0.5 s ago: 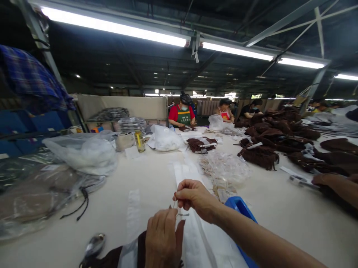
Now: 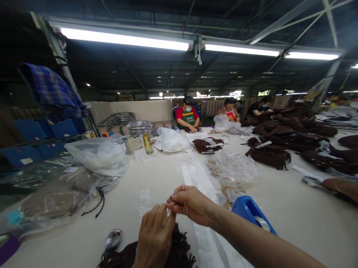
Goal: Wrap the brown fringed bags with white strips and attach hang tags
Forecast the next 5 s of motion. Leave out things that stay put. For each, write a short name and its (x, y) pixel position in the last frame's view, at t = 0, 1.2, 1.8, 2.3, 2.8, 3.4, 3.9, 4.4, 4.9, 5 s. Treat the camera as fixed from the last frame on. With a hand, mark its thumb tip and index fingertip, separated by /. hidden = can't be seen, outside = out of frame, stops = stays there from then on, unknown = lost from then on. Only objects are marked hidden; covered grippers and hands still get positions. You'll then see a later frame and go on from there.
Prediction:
brown fringed bag with white strip: (148, 255) (148, 255) (148, 255) (148, 255) (148, 255) (148, 255) (146, 266) stops
left hand: (167, 217)/(174, 209) (152, 222)/(150, 227) (124, 250)/(126, 256) (99, 248)/(104, 234) (109, 241)/(111, 255) (101, 244)/(106, 252) (123, 255)/(127, 255) outside (113, 246)/(108, 250) (113, 240)/(108, 249)
right hand: (170, 198)/(176, 195) (148, 265)/outside (119, 261)/(124, 267) (121, 239)/(127, 249) (116, 246)/(123, 258) (114, 240)/(114, 253) (126, 235)/(126, 245) (117, 254)/(116, 265) stops

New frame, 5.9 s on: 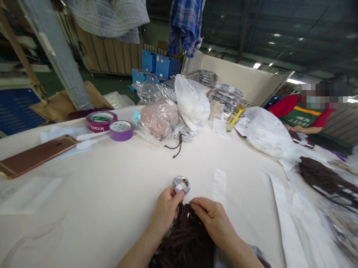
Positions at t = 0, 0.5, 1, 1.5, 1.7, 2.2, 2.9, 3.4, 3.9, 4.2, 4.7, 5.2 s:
paper hang tag with string: hidden hidden hidden hidden hidden (219, 223) (210, 220) hidden hidden hidden hidden (197, 210)
brown fringed bag with white strip: (195, 249) (193, 247) (194, 248) (196, 249) (196, 248) (197, 251) (195, 243) (200, 240) stops
left hand: (184, 190)/(180, 198) (183, 190)/(180, 197) (178, 197)/(179, 204) (175, 206)/(177, 216) (175, 206)/(176, 214) (169, 204)/(169, 208) (166, 199)/(166, 203) (175, 202)/(178, 200) (174, 201)/(177, 200) (174, 202)/(175, 200) (175, 202)/(173, 202) (172, 198)/(169, 197)
right hand: (193, 203)/(189, 213) (189, 202)/(184, 211) (187, 206)/(178, 212) (186, 205)/(178, 210) (181, 199)/(181, 214) (182, 200)/(182, 211) (178, 201)/(174, 208) (180, 199)/(173, 202) (180, 201)/(173, 203) (181, 201)/(174, 206) (183, 198)/(179, 203) (206, 214)/(195, 201)

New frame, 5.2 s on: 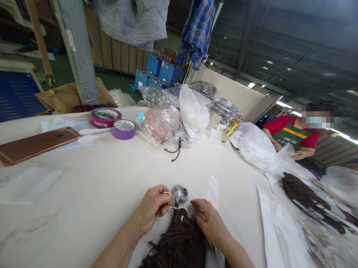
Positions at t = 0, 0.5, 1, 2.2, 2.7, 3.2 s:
paper hang tag with string: (194, 213) (196, 217) (179, 241) (154, 216) (150, 213) (146, 210)
left hand: (173, 199)/(169, 198) (173, 202)/(170, 199) (158, 201)/(162, 204) (148, 215)/(152, 206) (151, 199)/(149, 192) (193, 206)/(185, 203)
right hand: (201, 218)/(191, 205) (199, 215)/(197, 214) (182, 232)/(186, 228) (183, 231)/(178, 226) (175, 243)/(174, 234) outside

